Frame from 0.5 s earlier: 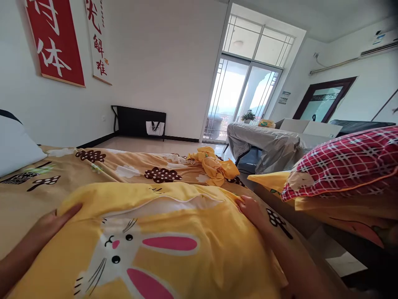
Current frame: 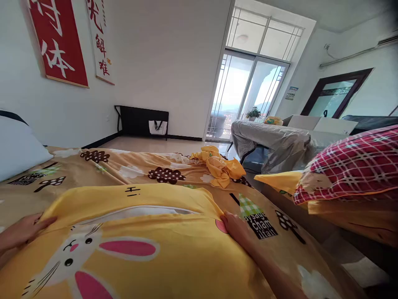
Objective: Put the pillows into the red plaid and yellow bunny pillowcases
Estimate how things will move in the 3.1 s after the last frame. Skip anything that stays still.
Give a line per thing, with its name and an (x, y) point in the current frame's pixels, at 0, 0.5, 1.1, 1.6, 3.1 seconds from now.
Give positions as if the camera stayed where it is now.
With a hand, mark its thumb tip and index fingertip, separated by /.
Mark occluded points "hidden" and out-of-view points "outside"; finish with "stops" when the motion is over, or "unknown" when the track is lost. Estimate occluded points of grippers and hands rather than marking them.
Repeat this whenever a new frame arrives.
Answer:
pillow in yellow bunny pillowcase: (140, 245) (149, 237) (147, 230) (151, 225) (166, 214)
right hand: (224, 214)/(224, 220) (187, 189)/(188, 180) (197, 194)/(196, 191) (208, 193)/(210, 194) (208, 181)/(210, 179)

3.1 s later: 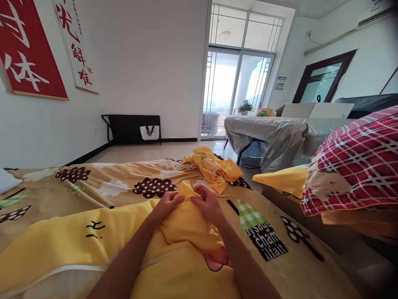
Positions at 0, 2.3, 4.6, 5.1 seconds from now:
pillow in yellow bunny pillowcase: (127, 262) (122, 275) (110, 282) (105, 273)
left hand: (186, 194)/(188, 200) (159, 234)/(168, 237) unknown
right hand: (192, 198)/(195, 194) (191, 210)/(191, 206) (204, 220)/(197, 222) (193, 212)/(185, 205)

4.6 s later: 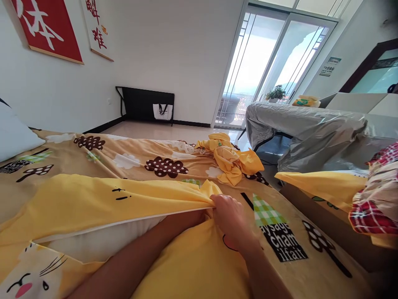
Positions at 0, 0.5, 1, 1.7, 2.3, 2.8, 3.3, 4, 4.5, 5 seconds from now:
right hand: (221, 209)/(213, 209) (211, 200)/(203, 191) (221, 206)/(207, 194) (216, 200)/(206, 191) (216, 201)/(206, 187) (216, 201)/(204, 187) (217, 199)/(205, 182) (218, 200)/(204, 181) (216, 202)/(208, 186) (221, 199)/(212, 190)

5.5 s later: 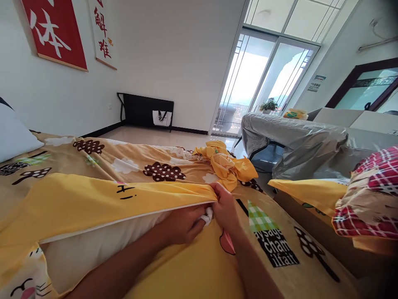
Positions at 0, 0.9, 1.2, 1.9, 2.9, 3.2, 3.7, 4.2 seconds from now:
left hand: (204, 219)/(209, 218) (202, 219)/(209, 216) (206, 226)/(207, 226) (205, 228)/(203, 233) (199, 220)/(208, 215) (199, 219)/(204, 215) (202, 223)/(209, 223) (200, 219)/(207, 210)
right hand: (212, 202)/(204, 190) (214, 203)/(205, 196) (211, 203)/(202, 194) (208, 200)/(202, 198) (208, 203)/(203, 200) (209, 202)/(204, 201) (211, 205)/(203, 198) (210, 205)/(201, 196)

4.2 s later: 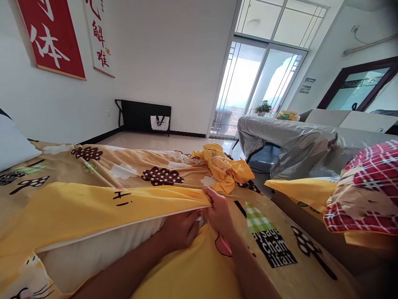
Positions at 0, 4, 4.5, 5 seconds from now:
pillow in yellow bunny pillowcase: (121, 251) (121, 249) (123, 243) (124, 242)
left hand: (197, 222)/(204, 212) (217, 250)/(222, 235) (217, 283)/(222, 267) outside/(221, 274)
right hand: (206, 207)/(197, 199) (210, 193)/(212, 197) (206, 196)/(213, 199) (213, 165)/(213, 167)

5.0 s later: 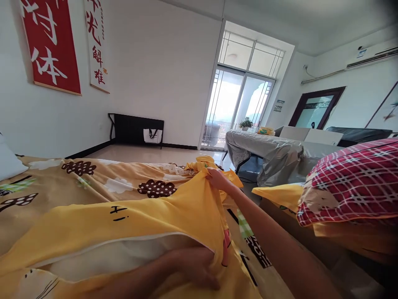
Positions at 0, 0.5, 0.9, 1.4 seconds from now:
pillow in yellow bunny pillowcase: (127, 253) (138, 266) (145, 254) (146, 252)
left hand: outside/(220, 275) (187, 172)/(181, 166) (203, 160)/(194, 168) (180, 164)/(175, 171)
right hand: (207, 175)/(207, 177) (211, 153)/(203, 151) (235, 136)/(234, 140) (229, 143)/(233, 148)

